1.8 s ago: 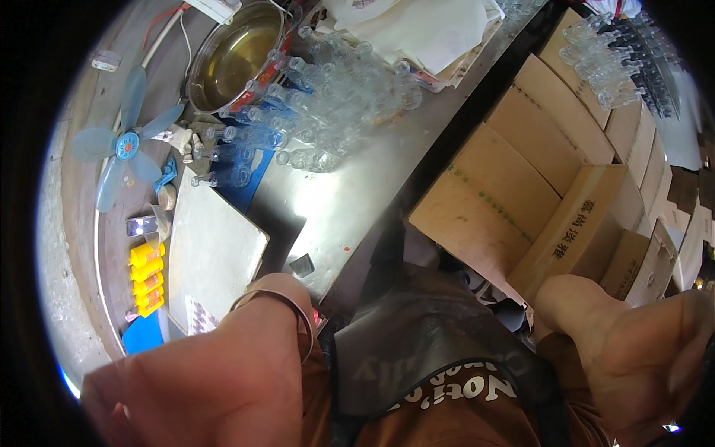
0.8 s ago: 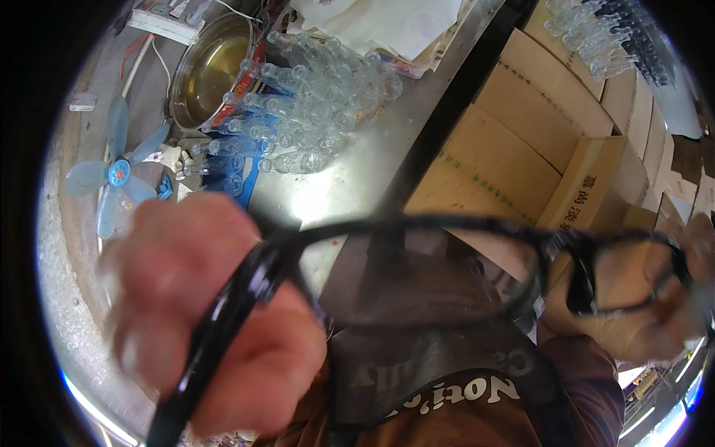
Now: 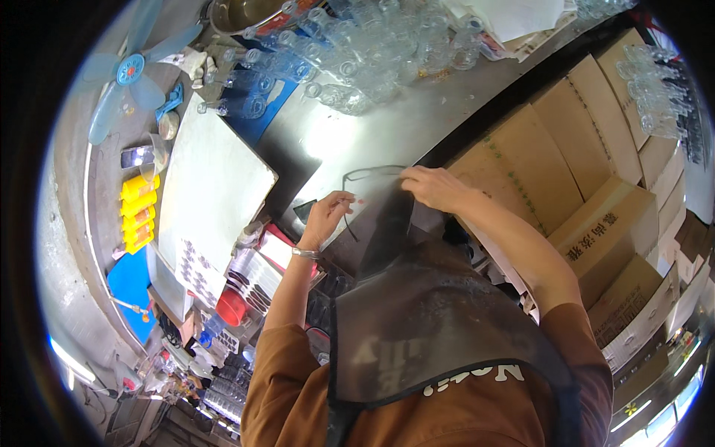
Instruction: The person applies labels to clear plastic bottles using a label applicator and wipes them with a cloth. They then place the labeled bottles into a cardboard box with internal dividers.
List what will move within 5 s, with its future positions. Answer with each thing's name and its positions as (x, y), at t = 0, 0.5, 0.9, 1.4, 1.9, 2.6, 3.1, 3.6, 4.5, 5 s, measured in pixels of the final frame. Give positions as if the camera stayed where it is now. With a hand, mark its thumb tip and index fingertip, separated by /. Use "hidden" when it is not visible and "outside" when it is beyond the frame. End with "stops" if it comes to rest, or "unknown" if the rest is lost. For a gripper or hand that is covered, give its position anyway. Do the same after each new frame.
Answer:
black-framed eyeglasses: (371, 179) (331, 183) (341, 188) stops
open cardboard box with dividers: (620, 274) (620, 274) (620, 274) (632, 356) (630, 349) (630, 352) (623, 328) (621, 319) stops
clear bottle: hidden hidden hidden hidden hidden hidden (612, 392) (609, 409) (582, 403) (583, 404)
left hand: (346, 204)/(352, 198) (319, 214)/(317, 200) (310, 197)/(304, 190) (614, 326)/(632, 322) (602, 371)/(605, 361) (607, 366)/(607, 357) (609, 355)/(607, 354) (609, 363)/(606, 358) (640, 372)/(643, 371) (622, 370)/(625, 373)
right hand: (417, 193)/(408, 188) (367, 202)/(364, 200) (507, 221)/(508, 212) (594, 379)/(625, 382) (587, 382)/(591, 380) (589, 377)/(591, 381) (615, 390)/(619, 396) (615, 419)/(617, 419) (613, 383)/(612, 380) (613, 384)/(613, 381)

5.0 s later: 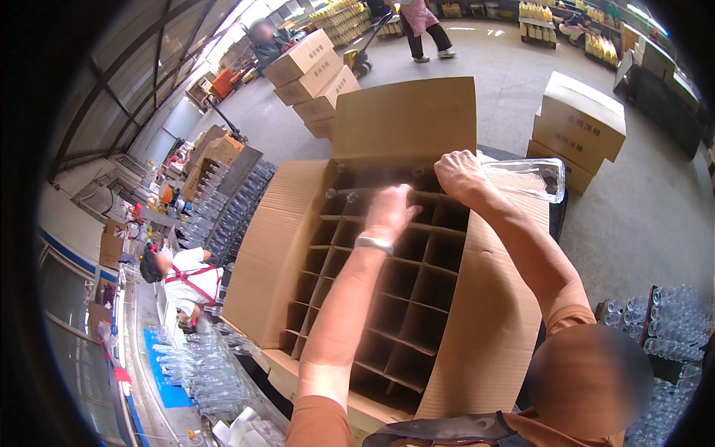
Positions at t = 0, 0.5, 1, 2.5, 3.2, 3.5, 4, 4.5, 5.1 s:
open cardboard box with dividers: (380, 279) (380, 279) (380, 279) (380, 279) (380, 279) (380, 279) (380, 279) (381, 274) (368, 271)
clear bottle: (523, 180) (533, 185) (454, 232) hidden hidden hidden hidden hidden hidden
pair of clear bottles: (393, 203) (371, 240) outside outside outside outside hidden hidden hidden
left hand: (414, 205)/(412, 187) (376, 210)/(359, 191) (266, 443)/(243, 438) outside outside outside outside (457, 412)/(423, 389) (437, 391)/(421, 397)
right hand: (447, 173)/(448, 176) (452, 177)/(458, 166) (341, 192)/(330, 156) outside outside outside outside (437, 366)/(427, 357) (397, 180)/(401, 160)

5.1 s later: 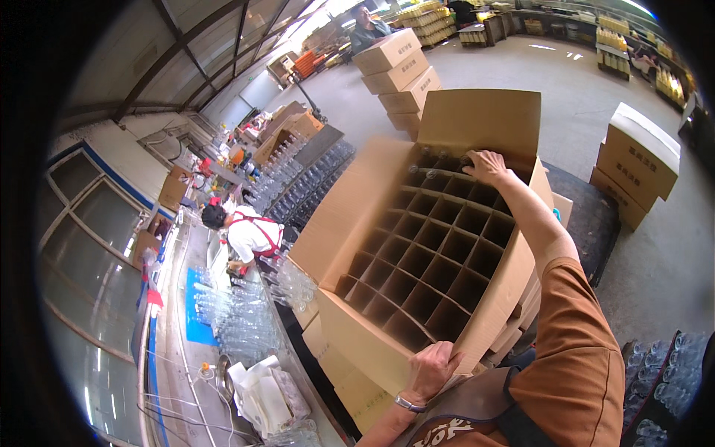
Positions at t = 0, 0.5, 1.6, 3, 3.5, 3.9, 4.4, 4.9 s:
open cardboard box with dividers: (425, 246) (421, 256) (417, 263) (422, 249) stops
right hand: (464, 171)/(470, 155) (286, 184)/(261, 147) (318, 219)/(309, 197) (485, 196)/(486, 193) (491, 195)/(491, 194) (489, 206)/(490, 205) stops

